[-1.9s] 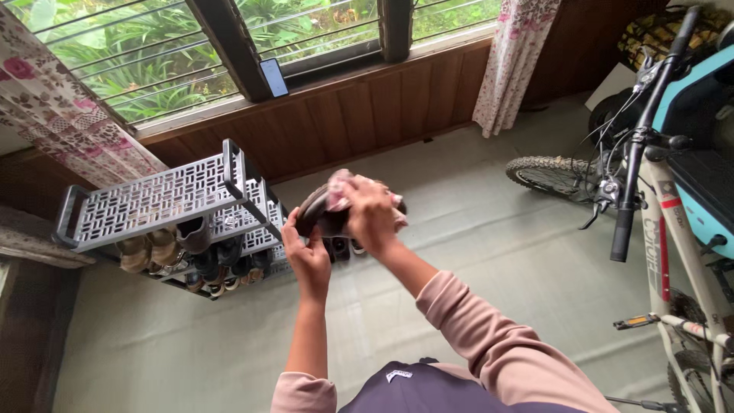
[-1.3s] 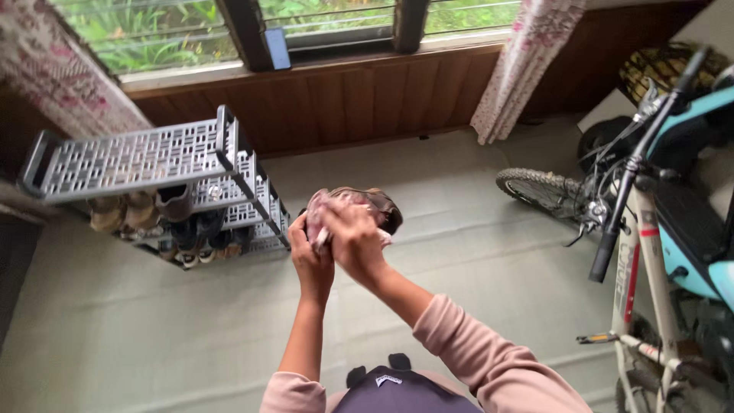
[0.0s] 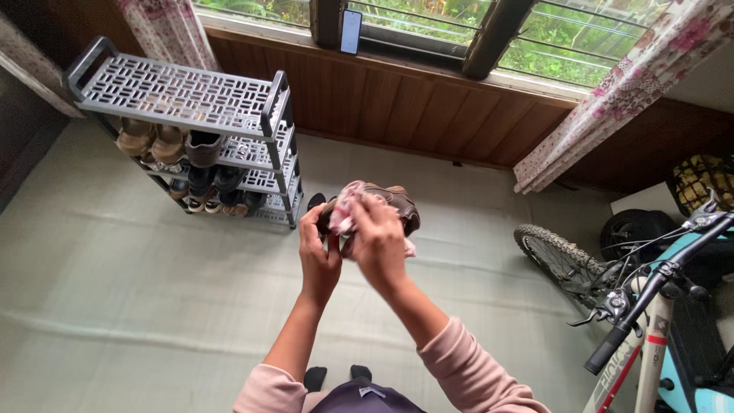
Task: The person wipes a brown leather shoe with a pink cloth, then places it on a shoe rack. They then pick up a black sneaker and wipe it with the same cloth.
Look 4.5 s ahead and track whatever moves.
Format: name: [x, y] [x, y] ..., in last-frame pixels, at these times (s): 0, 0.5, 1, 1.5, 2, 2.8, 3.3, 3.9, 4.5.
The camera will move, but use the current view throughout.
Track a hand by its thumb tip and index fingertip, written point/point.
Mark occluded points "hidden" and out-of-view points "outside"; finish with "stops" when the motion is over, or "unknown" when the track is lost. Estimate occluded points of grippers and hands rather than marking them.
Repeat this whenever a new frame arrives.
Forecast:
brown leather shoe: [369, 209] [358, 218] [370, 215] [367, 217] [359, 239] [369, 250] [375, 233] [383, 221] [380, 216]
pink patterned cloth: [353, 210] [375, 206] [409, 225] [411, 221] [395, 228] [399, 250] [415, 228] [412, 229] [396, 243]
left hand: [336, 225]/[325, 206] [339, 226]/[328, 206] [336, 225]/[325, 205] [332, 227]/[319, 209] [328, 244]/[327, 245] [339, 261]/[340, 264] [344, 259]/[347, 258] [346, 257]/[354, 260] [351, 252]/[355, 257]
right hand: [367, 222]/[361, 197] [377, 217]/[369, 196] [407, 211]/[399, 200] [405, 211]/[400, 198] [369, 243]/[364, 228] [378, 273]/[371, 257] [388, 266]/[385, 241] [395, 254]/[391, 235] [387, 257]/[382, 242]

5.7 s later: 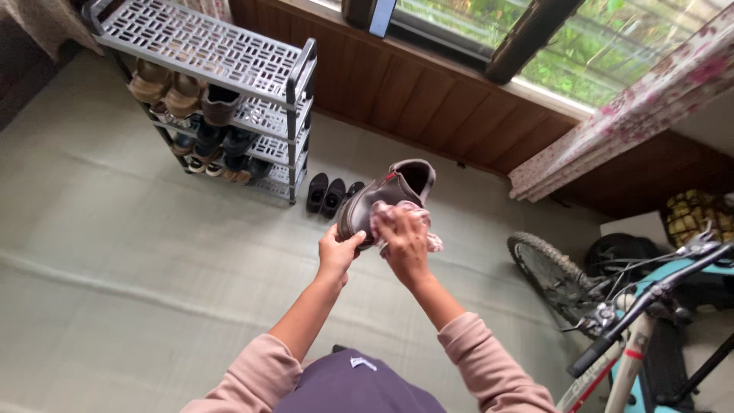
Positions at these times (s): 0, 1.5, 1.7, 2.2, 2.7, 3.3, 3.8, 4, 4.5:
brown leather shoe: [383, 201] [383, 216] stops
pink patterned cloth: [408, 223] [405, 238] [407, 230] [401, 233] [413, 231] [418, 233] [411, 227] [413, 221] [414, 216]
left hand: [362, 232]/[352, 223] [363, 247]/[355, 242] [360, 245]/[353, 240] [359, 245]/[352, 241] [362, 247]/[354, 239] stops
right hand: [388, 240]/[378, 216] [388, 251]/[382, 232] [394, 243]/[386, 224] [384, 247]/[378, 229] [391, 242]/[392, 226] [402, 243]/[397, 227] [399, 238]/[389, 220] [398, 233]/[389, 218] [387, 225]/[377, 210]

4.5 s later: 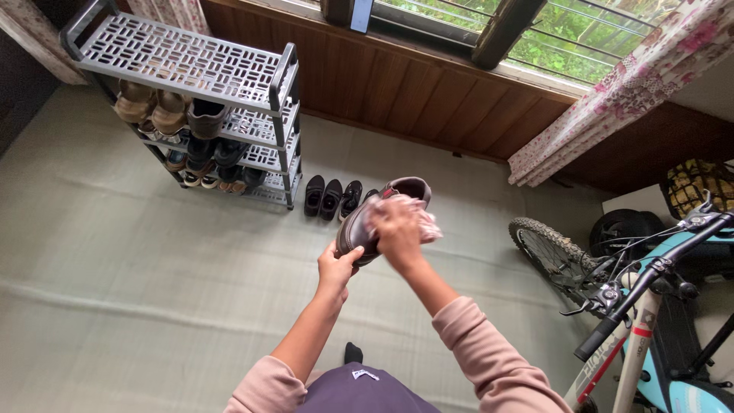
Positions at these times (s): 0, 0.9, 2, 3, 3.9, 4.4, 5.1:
brown leather shoe: [376, 217] [404, 148] [400, 182] [400, 181] [388, 188] [388, 182] [387, 182]
pink patterned cloth: [408, 216] [436, 160] [424, 196] [430, 194] [416, 201] [409, 228] [416, 209]
left hand: [362, 248]/[355, 241] [371, 183]/[366, 173] [358, 221]/[365, 227] [357, 226]/[365, 231] [354, 225]/[360, 234] [353, 221]/[360, 228] [351, 220]/[358, 228]
right hand: [382, 226]/[371, 212] [421, 177]/[418, 153] [427, 205]/[425, 183] [439, 202]/[433, 177] [401, 224]/[400, 203] [393, 240]/[391, 219] [393, 230]/[400, 207]

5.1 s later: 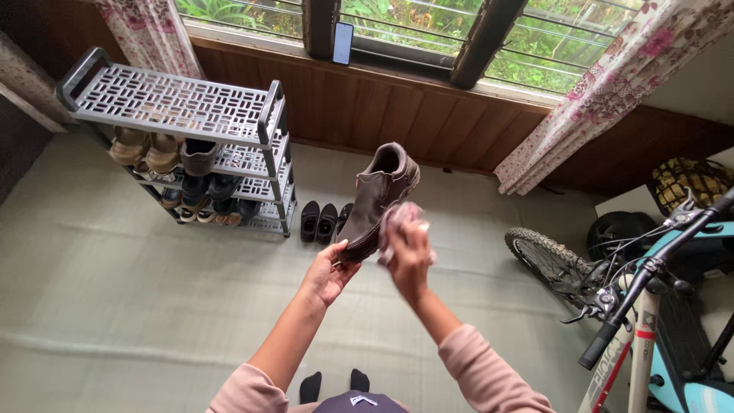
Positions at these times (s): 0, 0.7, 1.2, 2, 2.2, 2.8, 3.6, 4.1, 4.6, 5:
brown leather shoe: [375, 202] [377, 213] [369, 214] [367, 226] [368, 229] [371, 229] [364, 238] [363, 246] [364, 249] [362, 253]
pink patterned cloth: [404, 227] [413, 214] [410, 207] [417, 207] [424, 200] [422, 212] [415, 215] [404, 223] [404, 231] [401, 236]
left hand: [342, 242]/[349, 249] [339, 250]/[344, 258] [329, 257]/[334, 261] [328, 264]/[334, 268] [325, 269]/[331, 271] [331, 269]/[336, 260] [329, 268]/[316, 243] [333, 271]/[320, 248] stops
right hand: [383, 249]/[387, 226] [412, 222]/[403, 206] [420, 210]/[414, 189] [424, 215]/[422, 190] [432, 210]/[428, 184] [431, 218]/[427, 192] [415, 219]/[413, 204] [399, 228]/[390, 217] [390, 244]/[382, 226] [386, 247]/[375, 233]

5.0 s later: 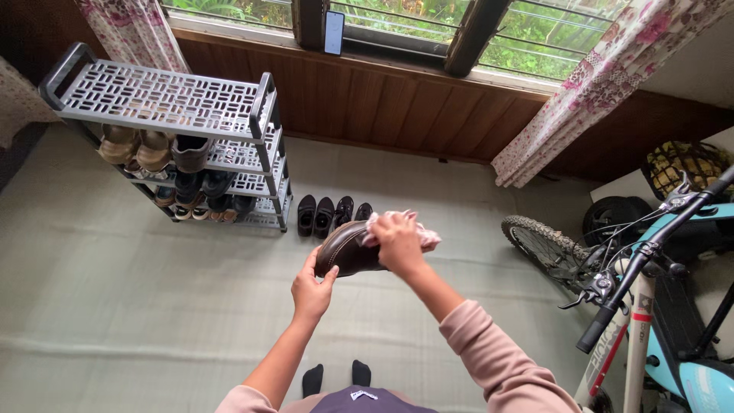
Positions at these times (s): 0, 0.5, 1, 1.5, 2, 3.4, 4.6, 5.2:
brown leather shoe: [360, 245] [361, 239] [365, 242] [365, 245] [363, 249] [358, 249] [373, 224] [371, 227]
pink patterned cloth: [399, 227] [400, 224] [398, 221] [387, 225] [396, 229] [404, 243] [407, 240] [419, 236]
left hand: [336, 268]/[320, 245] [340, 260]/[324, 234] [345, 262]/[332, 235] [343, 262]/[333, 236] [339, 262]/[326, 241] [326, 263]/[323, 264] [338, 253]/[336, 255] [337, 255]/[336, 256]
right hand: [384, 239]/[373, 226] [381, 233]/[375, 223] [378, 238]/[369, 220] [371, 242]/[360, 228] [373, 242]/[366, 231] [381, 265]/[372, 251] [386, 255]/[382, 242] [403, 251]/[397, 234]

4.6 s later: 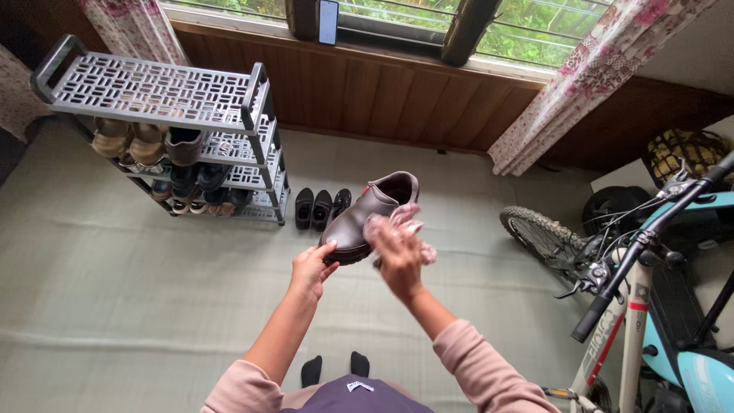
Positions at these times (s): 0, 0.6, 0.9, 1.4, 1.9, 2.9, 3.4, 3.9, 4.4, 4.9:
brown leather shoe: [368, 215] [367, 217] [363, 222] [361, 230] [360, 235] [361, 228] [364, 218] [362, 225] [366, 231] [364, 245]
pink patterned cloth: [401, 229] [414, 225] [408, 227] [392, 235] [391, 231] [402, 239] [391, 245] [388, 246] [393, 233] [394, 231]
left hand: [333, 243]/[332, 246] [333, 246]/[332, 247] [335, 247]/[328, 237] [338, 251]/[330, 237] [337, 253]/[329, 237] [332, 248]/[326, 241] [329, 244]/[328, 243] [330, 250]/[324, 238] [336, 255]/[329, 247] [348, 239]/[359, 243]
right hand: [381, 245]/[377, 232] [397, 241]/[391, 224] [389, 241]/[381, 224] [376, 247]/[366, 231] [377, 245]/[367, 227] [381, 258]/[373, 240] [376, 254]/[370, 240] [393, 240]/[382, 227] [406, 228]/[389, 208] [402, 228]/[387, 208]

